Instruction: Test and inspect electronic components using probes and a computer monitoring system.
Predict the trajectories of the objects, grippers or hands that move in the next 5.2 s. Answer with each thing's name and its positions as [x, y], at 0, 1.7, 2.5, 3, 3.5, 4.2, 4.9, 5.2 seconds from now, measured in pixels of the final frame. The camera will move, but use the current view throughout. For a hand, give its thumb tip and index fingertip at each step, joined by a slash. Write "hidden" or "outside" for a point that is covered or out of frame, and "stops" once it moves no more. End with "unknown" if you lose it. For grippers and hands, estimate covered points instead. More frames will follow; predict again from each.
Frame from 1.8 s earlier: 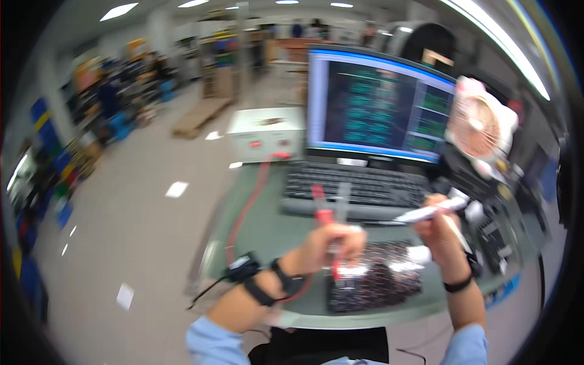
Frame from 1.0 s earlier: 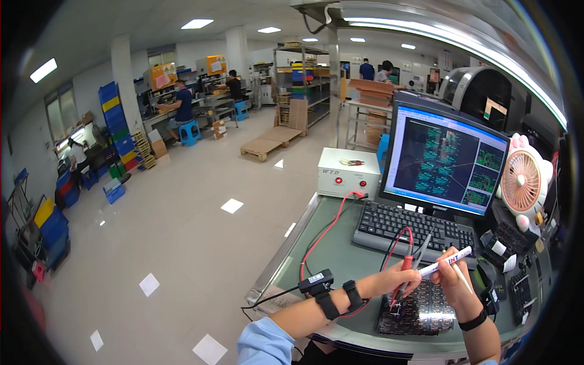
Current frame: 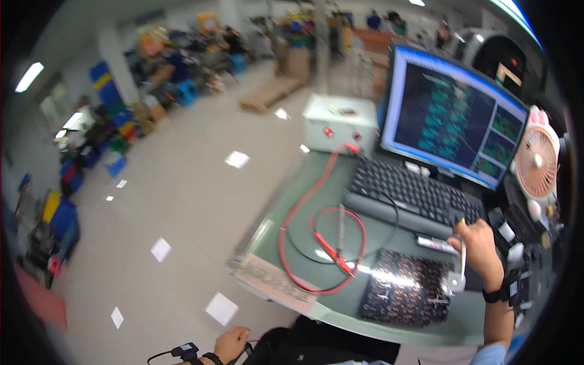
white pen-style knife: [463, 255] hidden hidden hidden hidden hidden [162, 97] [160, 97]
left hand: [245, 333]/[246, 330] [131, 254]/[136, 258] [102, 277]/[108, 278] [106, 191]/[107, 192] [117, 160]/[119, 161] [128, 134]/[129, 136] [139, 112]/[141, 113] [140, 111]/[142, 113]
right hand: [447, 245]/[461, 235] [235, 82]/[240, 90] [157, 123]/[155, 123] [214, 174]/[213, 175] [183, 138]/[184, 137] [183, 113]/[184, 114] [162, 97]/[162, 98] [168, 97]/[168, 97]

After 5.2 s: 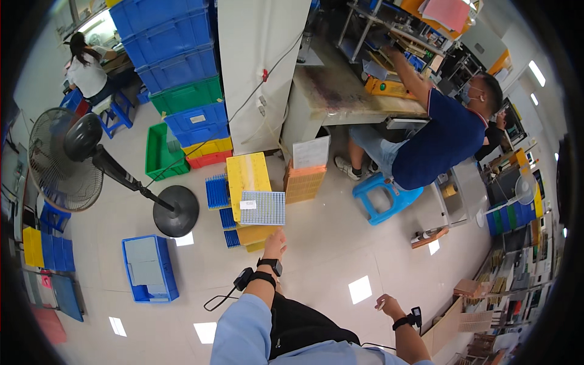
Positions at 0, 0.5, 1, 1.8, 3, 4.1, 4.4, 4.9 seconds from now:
white pen-style knife: [369, 291] [367, 249] [316, 294] hidden hidden hidden hidden hidden
light blue perforated circuit panel: [263, 208] [263, 215] [264, 364] hidden hidden hidden hidden hidden
left hand: [279, 228]/[282, 231] [271, 234]/[268, 228] outside unknown
right hand: [380, 303]/[378, 303] [359, 245]/[357, 245] [277, 322]/[277, 322] unknown

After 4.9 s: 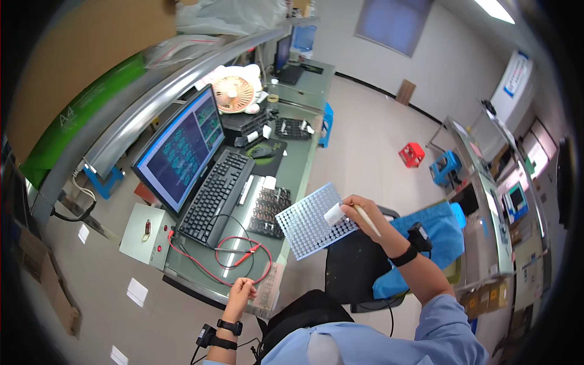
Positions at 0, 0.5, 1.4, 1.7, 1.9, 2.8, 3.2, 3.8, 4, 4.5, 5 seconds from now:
red and grey test probes: [240, 255] [240, 255] [240, 255] [240, 255] [240, 255] [228, 266] [221, 287] [226, 290] [220, 295] [239, 266] [243, 222]
white pen-style knife: [366, 219] [297, 197] [338, 174] [346, 170] [327, 156] [269, 158] [268, 121] [281, 114] [302, 110] [295, 127] [268, 155]
light blue perforated circuit panel: [317, 221] [272, 211] stops
black circuit panel with white labels: [251, 130] [251, 130] [251, 130] [251, 130] [251, 130] [251, 130] [250, 131] [256, 123] [280, 118] [290, 129] [294, 129]
black armchair draped with blue jacket: [367, 265] [367, 265] [345, 256] [333, 251] hidden hidden hidden hidden hidden hidden hidden
left hand: [249, 282]/[254, 285] [280, 329]/[290, 333] [337, 313]/[341, 316] [311, 313]/[308, 318] [308, 271]/[313, 274] [222, 265]/[205, 272] [220, 289]/[207, 288] [217, 287]/[208, 296] [213, 296]/[207, 299] [216, 280]/[222, 281] [237, 216]/[244, 215]
right hand: [342, 208]/[341, 210] [283, 195]/[284, 196] [357, 208]/[364, 207] [341, 169]/[342, 172] [312, 147]/[313, 149] [262, 154]/[260, 144] [264, 116]/[266, 110] [273, 109]/[274, 108] [295, 106]/[296, 106] [284, 119]/[281, 121] [258, 153]/[255, 145]

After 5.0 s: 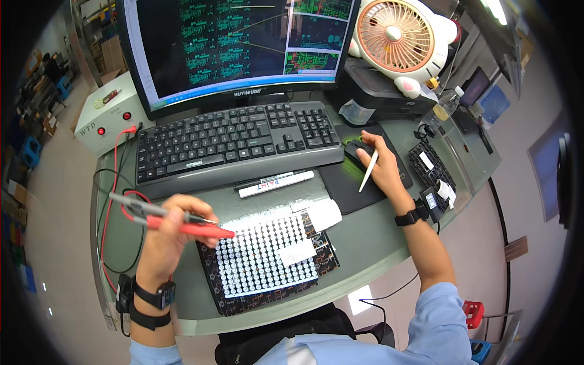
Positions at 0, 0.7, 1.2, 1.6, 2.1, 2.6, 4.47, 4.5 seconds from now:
red and grey test probes: [173, 221] [223, 244] [230, 237] [229, 236] [228, 237] [229, 238] [220, 240] [219, 239]
left hand: [175, 202]/[202, 213] [250, 256]/[256, 250] [253, 252]/[260, 246] [254, 250]/[260, 246] [254, 251]/[261, 245] [253, 251]/[261, 245] [250, 252]/[255, 245] [248, 251]/[254, 244]
right hand: [359, 152]/[365, 138] [363, 164]/[370, 142] [356, 165]/[360, 149] [356, 165]/[359, 149] [356, 165]/[359, 149] [356, 165]/[359, 147] [362, 150]/[367, 137] [363, 145]/[368, 133]

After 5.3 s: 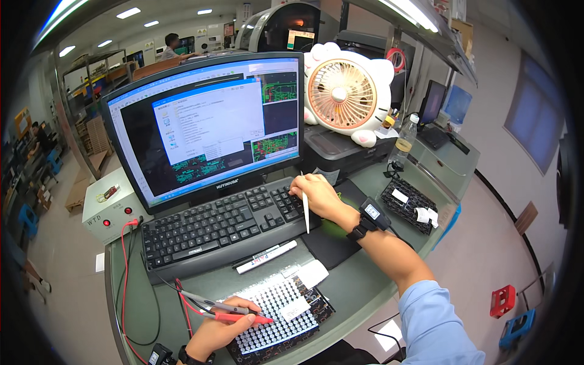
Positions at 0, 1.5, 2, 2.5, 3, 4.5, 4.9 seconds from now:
red and grey test probes: [230, 313] [231, 310] [231, 310] [242, 305] [229, 310] [203, 283] [237, 306]
white pen-style knife: [306, 210] [350, 231] [353, 231] [355, 231] [346, 230] [338, 266] [350, 275]
left hand: [254, 316]/[256, 311] [256, 316]/[260, 310] [256, 315]/[261, 310] [264, 312]/[268, 306] [253, 315]/[258, 310] [220, 277]/[230, 284] [268, 310]/[267, 308]
right hand: [294, 189]/[296, 189] [338, 222]/[336, 207] unknown

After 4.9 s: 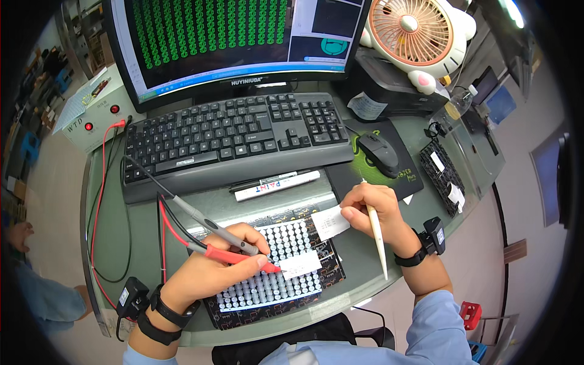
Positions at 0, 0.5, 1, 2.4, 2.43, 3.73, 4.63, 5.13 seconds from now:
red and grey test probes: [226, 248] [232, 244] [228, 243] [233, 240] [233, 239] [121, 188] [169, 204] [209, 243]
white pen-style knife: [377, 237] [406, 155] [333, 140] [352, 141] [355, 142] [312, 306] [386, 172] [374, 173]
light blue perforated circuit panel: [269, 266] [269, 266] [269, 266] [269, 266] [269, 266] [263, 277] [225, 247] [239, 261]
left hand: [266, 261]/[265, 257] [264, 256]/[263, 252] [262, 255]/[260, 250] [265, 253]/[266, 249] [266, 253]/[267, 249] [115, 167]/[130, 169] [189, 216]/[193, 238] [231, 252]/[235, 276]
right hand: [340, 212]/[347, 207] [366, 123]/[358, 119] [312, 110]/[309, 110] [340, 108]/[342, 111] [342, 112]/[344, 116] [294, 306]/[294, 287] [377, 151]/[383, 135] [366, 160]/[372, 140]

